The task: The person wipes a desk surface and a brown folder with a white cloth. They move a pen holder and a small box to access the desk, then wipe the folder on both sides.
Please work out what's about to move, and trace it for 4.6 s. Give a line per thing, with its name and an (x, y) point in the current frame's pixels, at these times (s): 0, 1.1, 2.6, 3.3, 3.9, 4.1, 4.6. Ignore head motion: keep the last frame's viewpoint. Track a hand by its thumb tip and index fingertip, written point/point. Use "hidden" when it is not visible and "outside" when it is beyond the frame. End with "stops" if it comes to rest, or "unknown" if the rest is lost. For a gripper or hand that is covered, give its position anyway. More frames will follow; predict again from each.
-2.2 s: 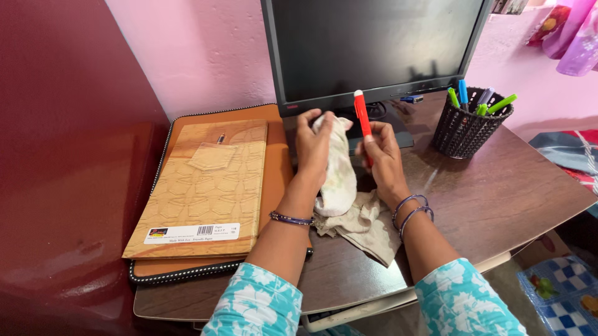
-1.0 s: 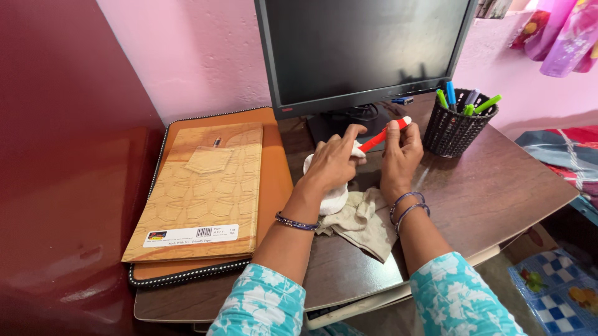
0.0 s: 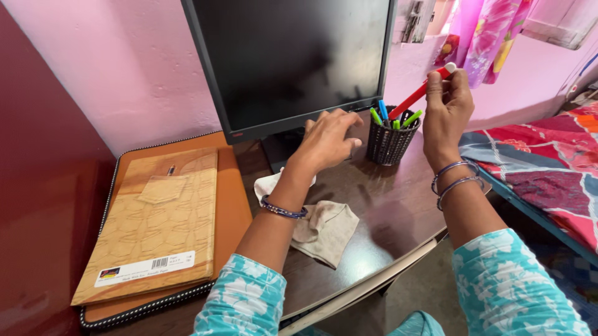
red pen with white tip: (418, 93) (412, 99) hidden (381, 140) stops
left hand: (358, 144)/(360, 126) (371, 147)/(375, 132) (387, 104)/(396, 97) (396, 84)/(392, 87) (386, 85)/(386, 87) (387, 91)/(387, 93) (379, 109)/(376, 111)
right hand: (433, 71)/(436, 82) (427, 80)/(429, 83) (404, 99)/(402, 98) (400, 92)/(397, 92) (409, 96)/(409, 100) (412, 103)/(412, 107) (414, 110)/(415, 114)

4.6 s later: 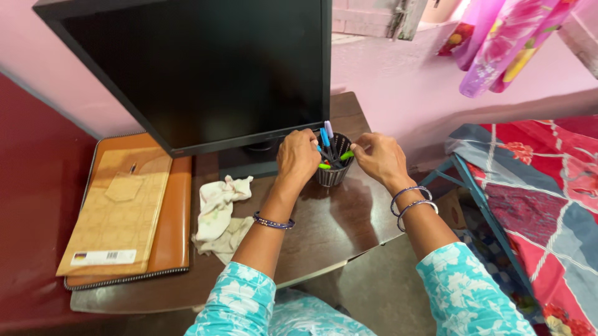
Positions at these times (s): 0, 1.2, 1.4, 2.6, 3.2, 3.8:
beige cloth: (229, 240) (229, 240) (229, 240) (229, 240) (229, 240) (241, 247)
black mesh pen holder: (334, 164) (334, 164) (334, 164) (340, 124) (354, 105) (344, 117)
blue pen: (325, 139) (311, 147) (314, 148) (329, 103) stops
lavender capped pen: (329, 131) (323, 134) (331, 130) (357, 87) stops
left hand: (315, 140)/(314, 139) (322, 136)/(316, 140) (319, 138)/(318, 138) (330, 117)/(318, 125) (304, 151)/(299, 145) (218, 220)/(216, 197)
right hand: (353, 145)/(357, 146) (324, 138)/(330, 134) (328, 136)/(335, 132) (352, 95)/(355, 85) (332, 104)/(318, 92) (249, 214)/(244, 207)

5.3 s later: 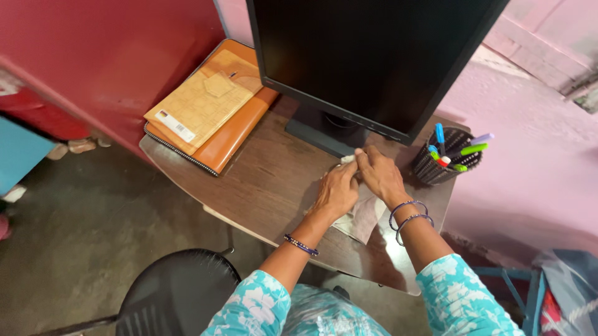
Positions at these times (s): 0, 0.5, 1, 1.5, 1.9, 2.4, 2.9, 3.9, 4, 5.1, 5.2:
white stained cloth: (348, 187) (332, 189) (359, 184) (381, 184) stops
beige cloth: (364, 218) (359, 213) (382, 201) (425, 199) stops
tan notebook with pocket print: (206, 100) (206, 100) (206, 100) (206, 100) (206, 100) (206, 100) (206, 100) (210, 97) (210, 95) (222, 105) (222, 108)
left hand: (354, 178)/(360, 163) (332, 172)/(330, 152) (360, 195)/(353, 170) (334, 169)/(335, 164) (247, 149)/(248, 139) (214, 152)/(200, 133) (205, 139)/(200, 119) (190, 109)/(179, 99) (186, 101)/(168, 92) (200, 108)/(196, 112) (201, 112)/(201, 117)
right hand: (359, 151)/(363, 152) (337, 147)/(339, 144) (367, 169)/(372, 161) (348, 153)/(350, 137) (265, 148)/(265, 134) (223, 142)/(230, 137) (223, 131)/(225, 134) (230, 113)/(232, 116) (229, 114)/(232, 117) (240, 112)/(242, 114) (243, 115)/(247, 117)

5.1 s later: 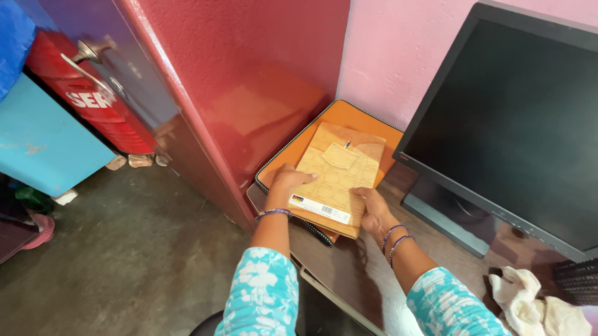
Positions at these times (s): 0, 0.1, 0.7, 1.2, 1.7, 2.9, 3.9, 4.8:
tan notebook with pocket print: (336, 177) (337, 181) (360, 216) (401, 266) outside outside outside outside
orange-brown zippered folder: (304, 149) (304, 149) (304, 149) (304, 149) (304, 149) (304, 149) (304, 149) (329, 161)
left hand: (316, 178)/(304, 177) (317, 182)/(309, 184) (333, 214)/(330, 212) (341, 234)/(339, 235) (385, 295)/(379, 288) (400, 289)/(390, 278) (323, 237)/(325, 242) (334, 238)/(334, 243)
right hand: (353, 187)/(349, 186) (356, 190)/(354, 191) (373, 216)/(367, 215) (402, 248)/(397, 241) (445, 292)/(441, 288) (449, 291)/(451, 269) (346, 236)/(350, 228) (338, 221)/(340, 228)

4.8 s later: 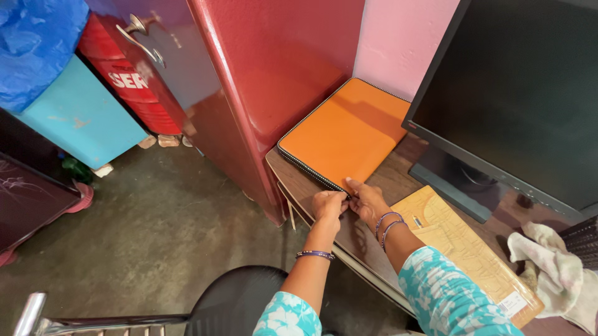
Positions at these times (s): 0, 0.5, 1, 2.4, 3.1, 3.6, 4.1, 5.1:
orange-brown zippered folder: (348, 133) (352, 142) (368, 159) (402, 207) (405, 216) (419, 234) (445, 258) (455, 270)
left hand: (344, 192)/(344, 196) (328, 166)/(326, 167) (329, 164)/(309, 162) (358, 214)/(357, 217) (351, 202)/(351, 208) (361, 218)/(355, 218) (379, 242)/(376, 238) (437, 257)/(395, 240)
right hand: (349, 179)/(351, 185) (374, 189)/(375, 184) (417, 198)/(413, 193) (481, 247)/(486, 232) (484, 262)/(499, 257) (503, 258)/(514, 257) (537, 283)/(554, 281) (562, 297)/(558, 294)

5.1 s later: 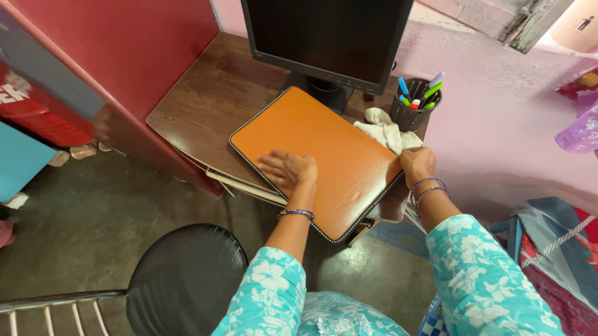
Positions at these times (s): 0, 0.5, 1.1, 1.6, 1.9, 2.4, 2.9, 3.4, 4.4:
beige cloth: (409, 141) (412, 143) (408, 146) (407, 136) (404, 116) (320, 110) (227, 81) (218, 99) (231, 80)
left hand: (303, 154)/(269, 152) (393, 194)/(403, 148) (391, 196)/(389, 147) (394, 196)/(389, 148) (401, 188)/(389, 147) (312, 109)/(315, 102) (220, 89)/(207, 78) (253, 105)/(251, 93) (269, 92)/(272, 81)
right hand: (404, 156)/(404, 157) (405, 158)/(413, 162) (405, 156)/(412, 161) (426, 130)/(423, 132) (437, 103)/(427, 102) (345, 101)/(337, 91) (264, 111)/(252, 72) (269, 122)/(257, 96) (270, 86)/(258, 74)

